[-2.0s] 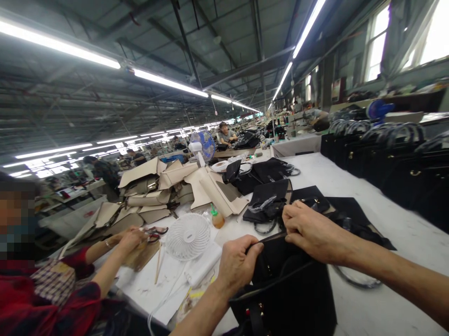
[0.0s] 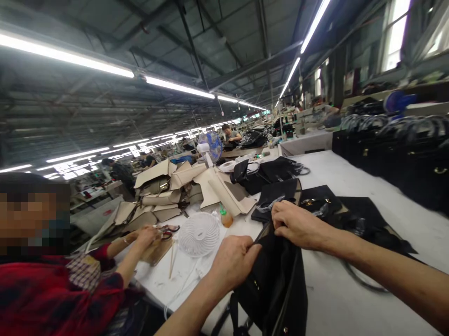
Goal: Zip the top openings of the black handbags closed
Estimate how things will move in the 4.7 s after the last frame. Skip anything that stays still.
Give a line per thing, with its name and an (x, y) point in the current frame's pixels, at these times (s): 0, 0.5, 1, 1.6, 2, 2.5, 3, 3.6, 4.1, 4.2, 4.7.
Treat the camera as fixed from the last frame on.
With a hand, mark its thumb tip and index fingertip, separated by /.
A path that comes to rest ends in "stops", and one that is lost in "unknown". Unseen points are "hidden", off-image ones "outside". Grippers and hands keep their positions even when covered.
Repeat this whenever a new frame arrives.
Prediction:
black handbag: (274, 285) (278, 286) (277, 282) (278, 277) (278, 274) (269, 242) (267, 276) (271, 277) (285, 260) (287, 258) (281, 259)
left hand: (259, 245)/(251, 262) (263, 245)/(252, 261) (266, 238)/(257, 249) (274, 230)/(267, 238) (275, 230)/(269, 236) (258, 222)/(257, 229) (248, 222)/(247, 225) (249, 221)/(247, 222) (264, 231)/(274, 211) (269, 232)/(274, 213) (273, 222)/(270, 222)
right hand: (278, 232)/(284, 235) (276, 226)/(281, 227) (274, 224)/(278, 223) (289, 217)/(287, 219) (286, 217)/(287, 219) unknown

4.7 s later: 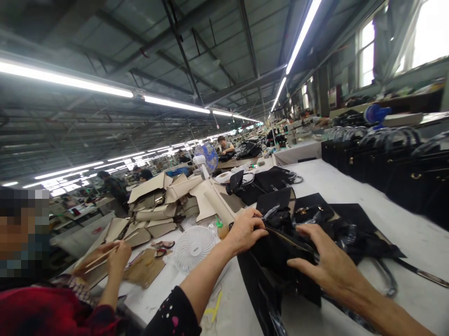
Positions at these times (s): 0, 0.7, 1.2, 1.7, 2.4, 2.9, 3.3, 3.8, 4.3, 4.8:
black handbag: (277, 271) (278, 265) (278, 263) (279, 260) (277, 261) (282, 263) stops
left hand: (268, 233)/(265, 233) (267, 222)/(264, 226) (268, 221)/(264, 225) (266, 224)/(259, 226) (255, 220)/(253, 224) (253, 228)/(249, 221) (245, 229)/(252, 221) (253, 225)/(253, 225) (250, 222)/(250, 223) (251, 222)/(251, 223)
right hand: (297, 255)/(299, 230) (297, 226)/(295, 221) (296, 221)/(297, 225) (281, 219)/(283, 224) (281, 219)/(285, 224) (266, 225)/(272, 230) (273, 221)/(278, 227) (274, 221)/(279, 226) (273, 222)/(279, 228) (267, 221)/(266, 221)

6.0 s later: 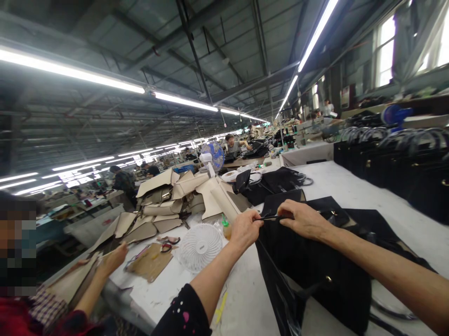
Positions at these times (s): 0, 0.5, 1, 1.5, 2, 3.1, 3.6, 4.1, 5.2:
right hand: (284, 220)/(281, 218) (269, 224)/(275, 226) (271, 223)/(272, 224) (272, 221)/(273, 224) (271, 224)/(270, 224) stops

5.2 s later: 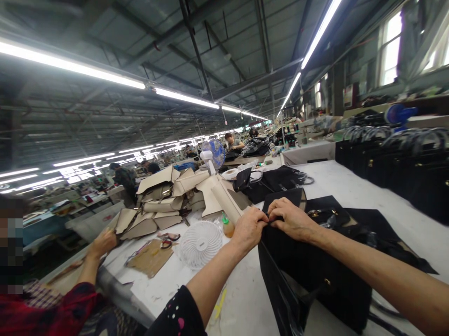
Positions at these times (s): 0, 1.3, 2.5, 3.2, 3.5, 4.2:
right hand: (274, 224)/(272, 226) (276, 220)/(277, 224) (283, 224)/(275, 217) (282, 223)/(276, 217) (283, 223)/(276, 217) (276, 222)/(275, 223)

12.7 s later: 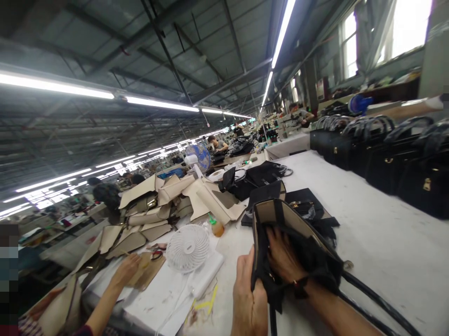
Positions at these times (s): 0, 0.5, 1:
black handbag: (295, 261) (279, 267) (267, 280)
left hand: (256, 274)/(257, 248) (238, 262)/(249, 241) (233, 251)/(239, 240)
right hand: (269, 246)/(264, 228) (290, 323)/(273, 296) (295, 282)/(284, 276)

